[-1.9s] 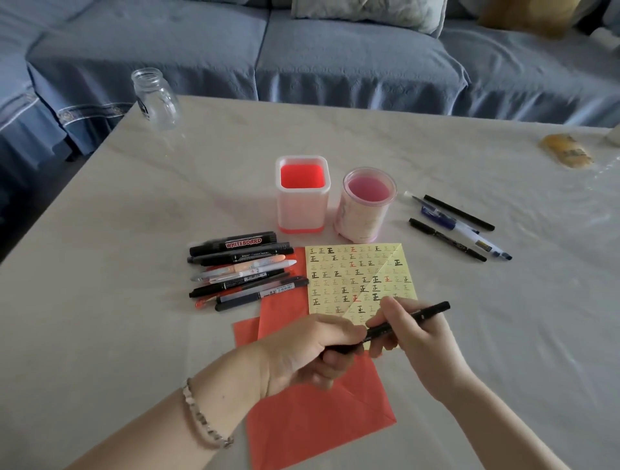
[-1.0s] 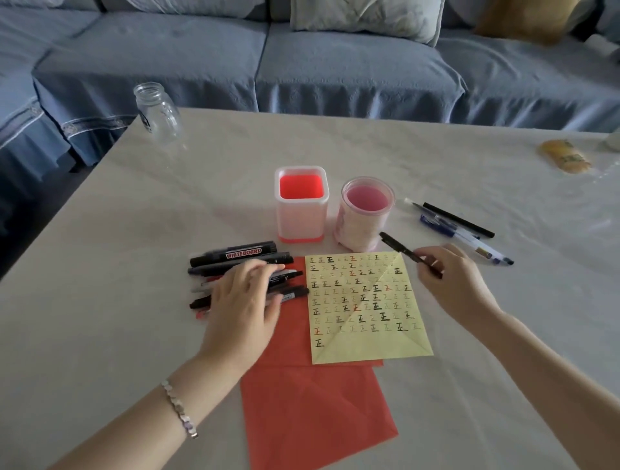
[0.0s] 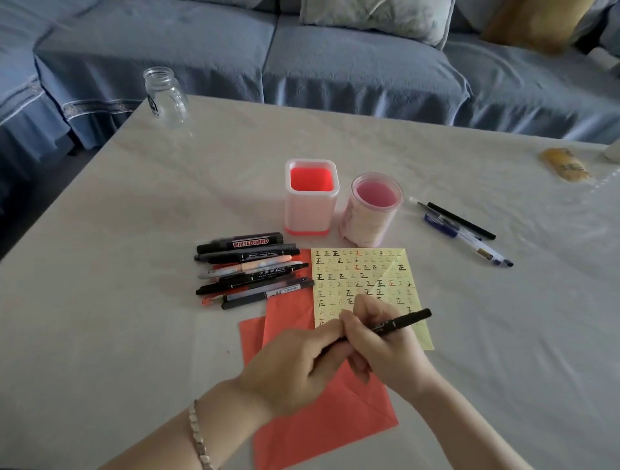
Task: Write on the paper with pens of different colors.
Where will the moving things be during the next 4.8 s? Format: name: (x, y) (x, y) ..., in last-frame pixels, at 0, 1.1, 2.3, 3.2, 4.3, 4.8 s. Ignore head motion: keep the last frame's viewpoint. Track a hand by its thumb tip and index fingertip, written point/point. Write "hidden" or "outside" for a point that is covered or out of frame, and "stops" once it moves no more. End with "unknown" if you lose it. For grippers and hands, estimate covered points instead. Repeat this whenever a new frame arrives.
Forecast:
black twin-tip marker: (378, 330) (395, 321) (373, 326) (371, 325) (388, 327) (390, 342)
black marker cap: hidden (239, 325) (239, 325) (239, 325) (239, 325) (252, 326)
left hand: (355, 338)/(364, 343) (323, 346)/(326, 323) (326, 348)/(325, 323) (326, 347)/(325, 321) (318, 342)/(319, 323) (251, 328)/(251, 323)
right hand: (342, 312)/(365, 337) (359, 296)/(357, 315) (352, 311)/(359, 337) (352, 314)/(361, 337) (361, 304)/(367, 329) (347, 324)/(366, 344)

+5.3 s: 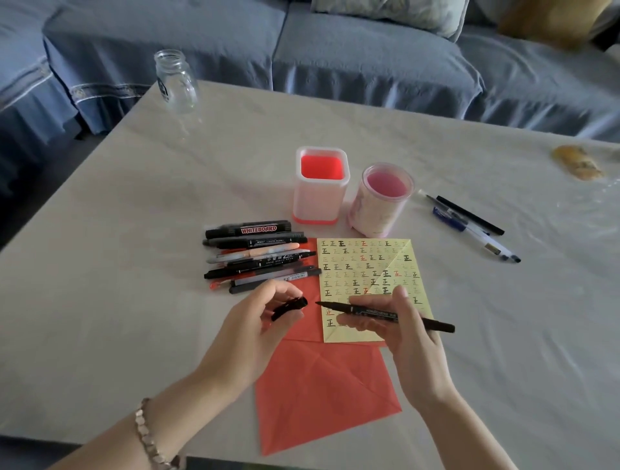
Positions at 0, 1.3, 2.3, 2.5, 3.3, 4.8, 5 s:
black twin-tip marker: (385, 316) (384, 306) (297, 251) (276, 257) stops
black marker cap: (290, 307) (334, 317) hidden hidden hidden hidden hidden
blue gel pen with clear barrel: (474, 235) (474, 235) (465, 248) (443, 247) (422, 300) (413, 314) (407, 318)
blue pen cap: (446, 216) (446, 216) (447, 226) (414, 224) (369, 315) (276, 300) (276, 300)
left hand: (302, 307)/(305, 297) (361, 312)/(363, 321) (275, 274)/(284, 255) (320, 272)/(330, 241) (384, 315)/(391, 326) (341, 334)/(344, 309) (340, 334)/(342, 309)
right hand: (399, 285)/(348, 301) (360, 287)/(370, 312) (476, 253)/(473, 255) (458, 253)/(450, 255) (374, 278)/(396, 310) (370, 289)/(380, 324) (366, 297)/(374, 325)

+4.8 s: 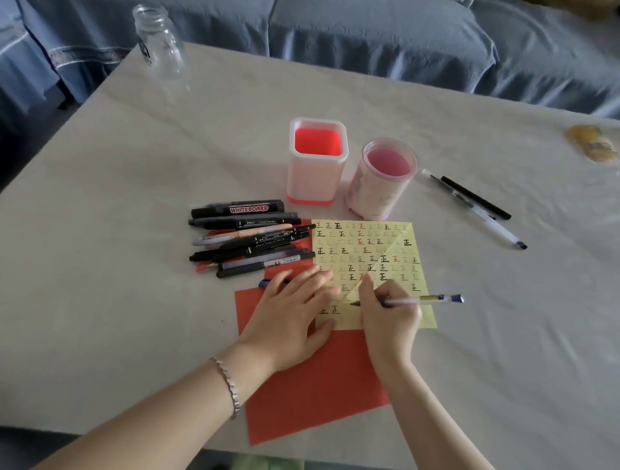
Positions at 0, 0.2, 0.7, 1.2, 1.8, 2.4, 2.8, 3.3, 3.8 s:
blue gel pen with clear barrel: (409, 300) (400, 303) (397, 304) (398, 303) (401, 303) (396, 302) (414, 308) (444, 339) (437, 324)
blue pen cap: (268, 284) (268, 284) (268, 284) (268, 284) (268, 284) (268, 284) (268, 284) (282, 282) (317, 288)
left hand: (333, 319)/(337, 294) (332, 319)/(335, 294) (332, 320)/(336, 294) (331, 319)/(334, 294) (331, 318)/(334, 293) (330, 318)/(333, 292) (329, 318)/(333, 293) (266, 294)/(271, 277) (324, 290)/(336, 277)
right hand: (365, 274)/(374, 310) (360, 282)/(368, 311) (359, 284)/(365, 311) (361, 288)/(368, 312) (363, 291)/(373, 313) (358, 293)/(367, 313) (374, 284)/(377, 311) (386, 306)/(399, 325) (409, 291)/(397, 312)

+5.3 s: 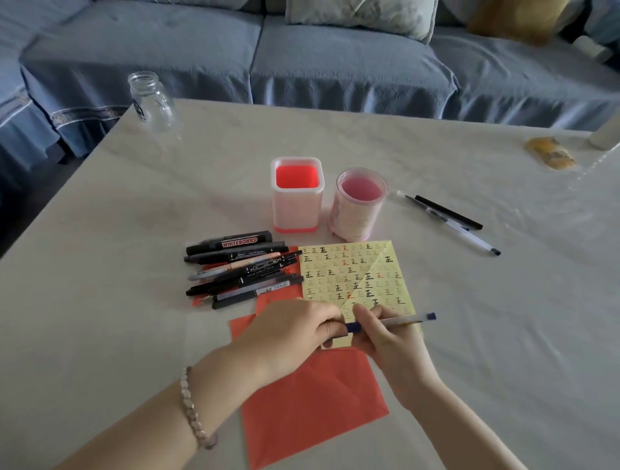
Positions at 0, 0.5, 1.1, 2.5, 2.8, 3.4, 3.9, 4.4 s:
blue gel pen with clear barrel: (386, 323) (271, 261) stops
blue pen cap: (347, 329) (250, 265) hidden (237, 275) stops
white pen with black end: (463, 232) (459, 227) (409, 276) (403, 315) (354, 312) (348, 319) (420, 315) (391, 314)
clear pen cap: (435, 214) (438, 212) (374, 266) hidden hidden (245, 312) stops
yellow paper with written characters: (355, 291) (355, 291) (355, 291) (355, 291) (355, 290) (343, 300) (343, 296) (344, 294)
left hand: (352, 320)/(342, 329) (244, 277)/(243, 265) (305, 278)/(300, 250) (277, 313)/(285, 299) (236, 338)/(258, 305) (306, 338)/(305, 308) (329, 346)/(327, 306) (329, 341)/(334, 300)
right hand: (352, 304)/(361, 331) (462, 236)/(459, 224) (410, 287)/(395, 278) (373, 294)/(367, 288) (320, 314)/(340, 273) (313, 318)/(329, 279) (399, 287)/(380, 297) (359, 303)/(370, 326)

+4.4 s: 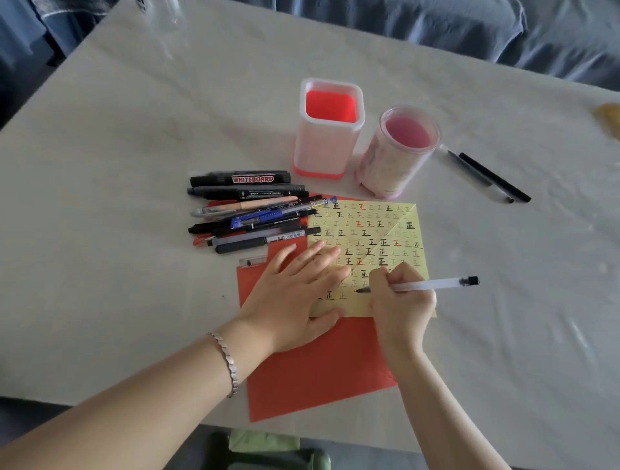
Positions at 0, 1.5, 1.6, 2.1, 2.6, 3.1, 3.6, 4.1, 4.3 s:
white pen with black end: (418, 286) (414, 292) (412, 292) (411, 292) (418, 293) (430, 320) (441, 326) (444, 330) (452, 336)
left hand: (344, 305)/(352, 261) (344, 304)/(350, 264) (343, 306)/(347, 267) (343, 305)/(347, 268) (344, 306)/(351, 265) (340, 297)/(344, 267) (235, 265)/(244, 258) (240, 282)/(243, 273) (272, 263)/(276, 262)
right hand: (380, 268)/(392, 295) (375, 281)/(390, 301) (375, 281)/(387, 300) (373, 282)/(386, 301) (380, 283)/(394, 302) (378, 282)/(386, 310) (373, 286)/(389, 307) (390, 282)/(383, 303) (413, 278)/(379, 292)

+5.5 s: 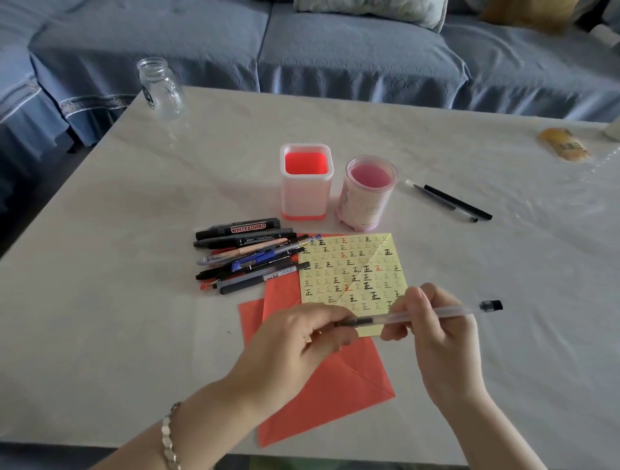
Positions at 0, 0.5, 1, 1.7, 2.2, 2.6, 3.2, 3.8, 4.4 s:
white pen with black end: (421, 314) (431, 310) (345, 273) (276, 241) (262, 240) stops
clear pen cap: (347, 323) (363, 319) hidden hidden (221, 253) stops
gray gel pen with barcode: (441, 201) (441, 201) (441, 201) (436, 208) (415, 257) (402, 268) (424, 291) (444, 318) (414, 305)
clear pen cap with white tip: (412, 184) (412, 184) (412, 184) (406, 194) (365, 251) hidden hidden hidden (273, 289)
left hand: (365, 332)/(367, 312) (372, 321)/(372, 332) (338, 272)/(337, 277) (264, 265)/(270, 246) (346, 265)/(345, 234) (361, 281)/(365, 273) (381, 312)/(389, 312) (283, 305)/(295, 291) (345, 329)/(348, 302)
right hand: (411, 294)/(395, 318) (408, 291)/(397, 322) (368, 287)/(364, 309) (457, 225)/(458, 221) (439, 259)/(438, 267) (395, 259)/(404, 269) (365, 278)/(399, 303) (407, 287)/(406, 304) (371, 280)/(384, 316)

